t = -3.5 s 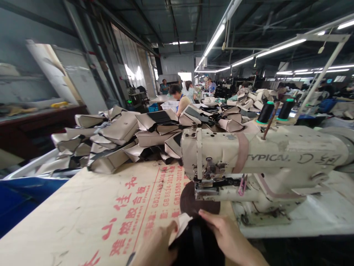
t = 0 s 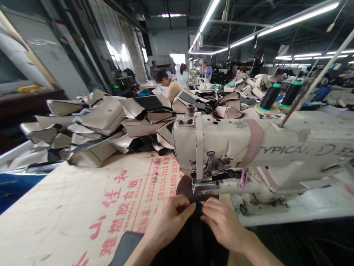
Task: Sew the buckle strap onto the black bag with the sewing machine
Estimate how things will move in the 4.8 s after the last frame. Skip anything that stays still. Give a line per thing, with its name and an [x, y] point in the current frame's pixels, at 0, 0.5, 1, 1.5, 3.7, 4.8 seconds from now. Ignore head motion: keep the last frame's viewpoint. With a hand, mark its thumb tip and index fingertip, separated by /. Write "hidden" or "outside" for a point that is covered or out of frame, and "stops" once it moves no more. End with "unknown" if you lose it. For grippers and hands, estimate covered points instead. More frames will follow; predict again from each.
black and beige bag: [185, 242] [183, 249] [184, 246] [181, 242] [135, 210] [134, 204]
black buckle strap: [196, 233] [197, 239] [198, 231] [196, 228] [176, 191] [173, 183]
left hand: [194, 204]/[185, 218] [192, 212]/[193, 207] [185, 214]/[196, 210] [186, 207]/[191, 205] [181, 219]/[182, 214] [187, 182]/[190, 182]
right hand: [203, 218]/[203, 224] [204, 214]/[198, 216] [203, 206]/[196, 206] [199, 202]/[197, 208] [193, 187]/[186, 190] [193, 189]/[188, 186]

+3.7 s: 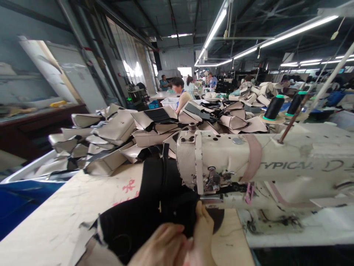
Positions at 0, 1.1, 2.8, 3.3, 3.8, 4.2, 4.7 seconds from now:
black and beige bag: [141, 222] [141, 215] [145, 208] [140, 195] [138, 203] [139, 222] [145, 220]
black buckle strap: [180, 203] [177, 194] [176, 194] [178, 193] [182, 196] [179, 196] [178, 197]
left hand: [184, 234]/[185, 228] [191, 194]/[194, 194] unknown
right hand: [197, 200]/[191, 202] [197, 202]/[193, 199] [199, 202]/[194, 211] stops

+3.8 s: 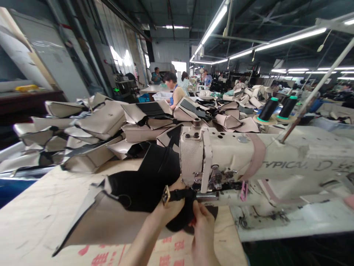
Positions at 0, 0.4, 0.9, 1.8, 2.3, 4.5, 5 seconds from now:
black and beige bag: [132, 203] [132, 224] [140, 222] [134, 230] [136, 225] [134, 220] [132, 219]
black buckle strap: [179, 195] [175, 195] [175, 196] [171, 196] [171, 195] [172, 188] [174, 187]
right hand: [196, 201]/[191, 210] [195, 202]/[192, 212] [196, 201]/[192, 211] [195, 199]/[192, 208] [276, 207]/[278, 198] [198, 200]/[197, 214] [197, 197]/[196, 212]

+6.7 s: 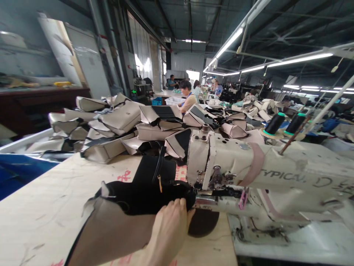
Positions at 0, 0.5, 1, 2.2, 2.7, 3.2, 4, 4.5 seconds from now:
black and beige bag: [136, 211] [134, 212] [103, 230] [42, 253] [149, 215] [101, 259] outside outside
black buckle strap: [176, 186] [174, 187] [148, 209] [112, 217] [170, 176] [135, 229] outside outside
left hand: [192, 208]/[187, 204] [178, 208]/[183, 189] [132, 236]/[148, 212] [97, 240]/[114, 221] [158, 184]/[165, 182] [119, 246]/outside outside [183, 242]/[188, 238]

